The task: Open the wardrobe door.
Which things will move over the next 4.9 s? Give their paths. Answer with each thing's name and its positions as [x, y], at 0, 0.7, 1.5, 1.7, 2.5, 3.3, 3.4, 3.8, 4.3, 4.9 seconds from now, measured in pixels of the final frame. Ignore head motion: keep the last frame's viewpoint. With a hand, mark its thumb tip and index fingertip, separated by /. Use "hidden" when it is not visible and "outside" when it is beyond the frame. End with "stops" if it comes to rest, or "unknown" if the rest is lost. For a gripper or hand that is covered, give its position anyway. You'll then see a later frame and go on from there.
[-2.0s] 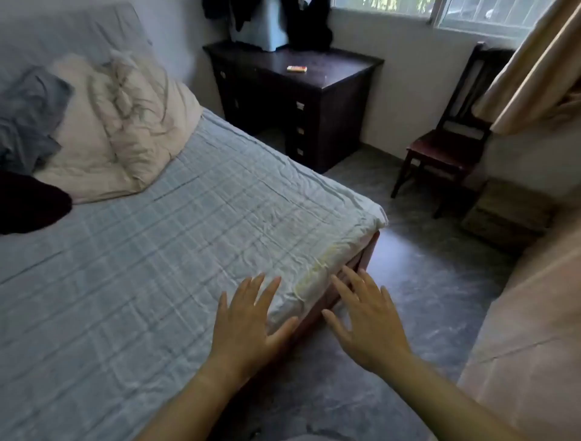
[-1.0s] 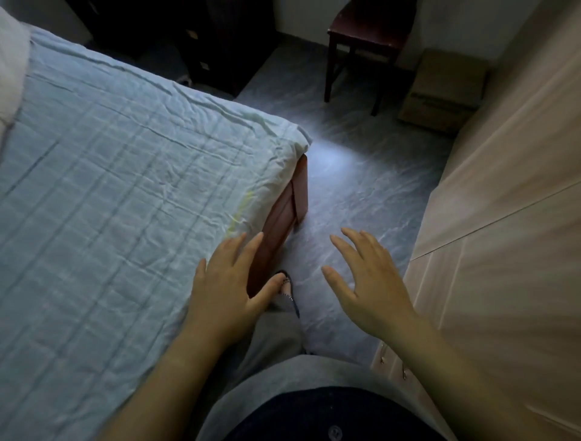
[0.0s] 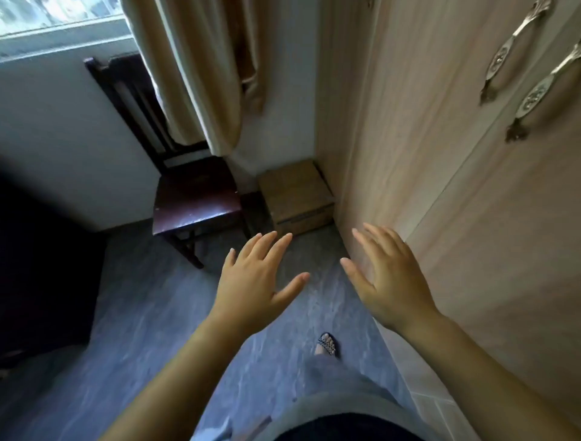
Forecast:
wooden wardrobe door, right-hinged: [522, 200] [522, 200] outside outside hidden hidden hidden hidden hidden hidden
wooden wardrobe door, left-hinged: [427, 91] [427, 91] [427, 91] [427, 91] [427, 91] [427, 91] [427, 91] [427, 91] [427, 91] outside
left hand: [306, 273]/[291, 228] [440, 81]/[479, 45] [491, 40]/outside [484, 38]/outside [431, 228]/outside unknown
right hand: [346, 257]/[353, 231] [442, 105]/[474, 98] [538, 72]/outside [511, 74]/[571, 64] [354, 302]/[436, 370] unknown

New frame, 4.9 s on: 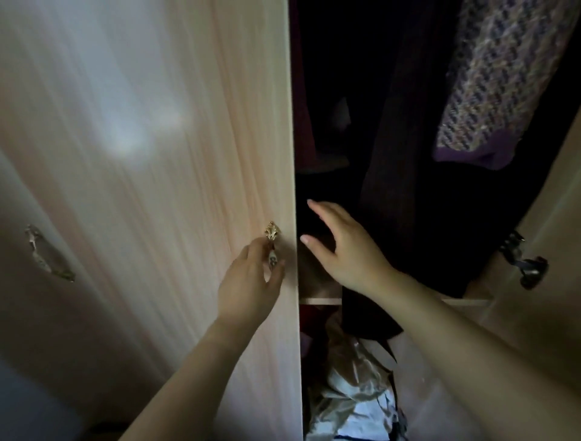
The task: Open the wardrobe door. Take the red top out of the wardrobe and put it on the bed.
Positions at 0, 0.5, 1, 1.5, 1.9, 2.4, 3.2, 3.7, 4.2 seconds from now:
wooden wardrobe door, left-hinged: [172, 173] [186, 183] [149, 221] outside outside outside hidden hidden hidden
left hand: [282, 261]/[271, 241] [277, 275]/[277, 262] [232, 355]/[229, 336] outside outside outside outside outside outside
right hand: [303, 233]/[310, 193] [289, 221]/[290, 184] [248, 305]/[248, 245] outside outside outside outside [20, 130]/[55, 55] outside

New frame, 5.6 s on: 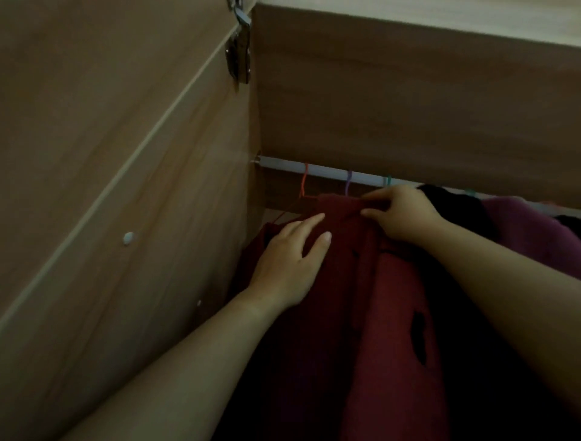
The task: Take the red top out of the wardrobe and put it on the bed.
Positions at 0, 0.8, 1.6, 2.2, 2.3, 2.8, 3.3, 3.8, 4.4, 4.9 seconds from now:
red top with black dashes on orange hanger: [340, 336] [330, 317] [334, 304] [333, 320] [333, 330] outside hidden hidden hidden hidden
left hand: [328, 229]/[326, 209] [309, 265]/[304, 240] [306, 247]/[302, 221] [300, 220]/[294, 198] [297, 216]/[287, 195] [305, 398]/[297, 395] outside unknown
right hand: [360, 211]/[360, 199] [334, 210]/[338, 201] [365, 180]/[362, 174] [402, 174]/[398, 167] [409, 186]/[405, 178] [456, 415]/[456, 401] unknown

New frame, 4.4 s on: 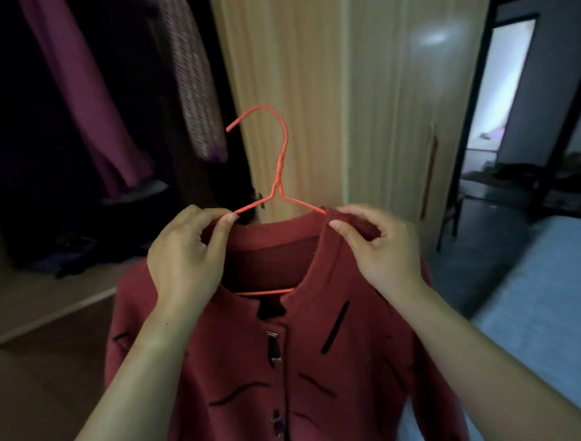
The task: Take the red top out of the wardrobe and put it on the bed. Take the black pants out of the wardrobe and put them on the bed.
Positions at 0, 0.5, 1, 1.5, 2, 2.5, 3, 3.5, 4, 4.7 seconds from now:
red top with black dashes on orange hanger: [277, 377] [537, 407] [568, 295] [579, 346] [578, 377] [573, 384] [573, 384] [573, 384] hidden hidden
left hand: [229, 212]/[234, 212] [547, 238]/[534, 239] outside outside outside outside/[572, 321] [490, 314]/[466, 309] [246, 282]/[236, 272] [73, 155]/[60, 143] outside
right hand: [332, 220]/[334, 209] outside outside outside outside outside [509, 325]/[511, 329] [264, 277]/[273, 273] [82, 145]/[88, 130] outside

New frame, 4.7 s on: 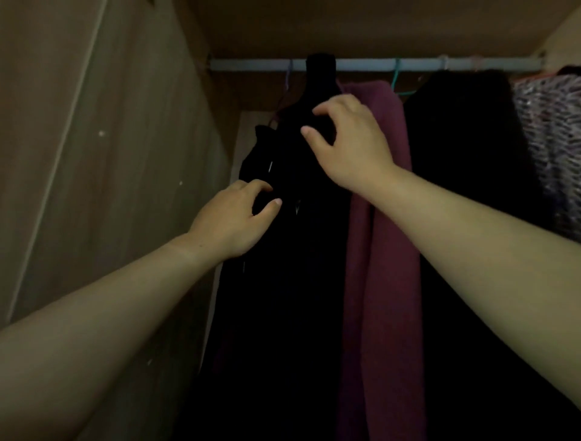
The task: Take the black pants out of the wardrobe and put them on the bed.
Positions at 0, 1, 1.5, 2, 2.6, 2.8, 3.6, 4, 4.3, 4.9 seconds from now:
black drawstring pants on purple hanger: [286, 273] [323, 196] [320, 184] [315, 210] [291, 399] outside hidden hidden hidden hidden
left hand: [279, 199]/[273, 188] [295, 149]/[292, 131] [281, 143]/[284, 121] [269, 127]/[273, 105] [239, 276]/[243, 272] [218, 354]/[225, 345] unknown
right hand: [304, 125]/[314, 106] [319, 94]/[326, 91] [325, 75]/[324, 78] [346, 88]/[344, 90] [369, 282]/[363, 275] [372, 369]/[363, 359] unknown

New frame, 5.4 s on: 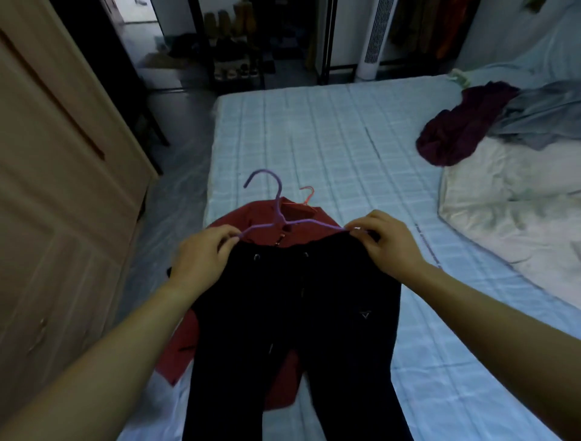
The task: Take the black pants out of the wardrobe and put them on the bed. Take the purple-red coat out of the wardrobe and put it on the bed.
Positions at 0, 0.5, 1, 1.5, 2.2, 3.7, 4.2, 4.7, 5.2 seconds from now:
black drawstring pants on purple hanger: [295, 336] [309, 318] [284, 319] [284, 319] hidden hidden hidden hidden hidden
left hand: [235, 238]/[240, 235] [276, 260]/[262, 248] outside/[215, 438] unknown
right hand: [355, 231]/[346, 227] [334, 250]/[338, 238] [290, 411]/[287, 379] unknown

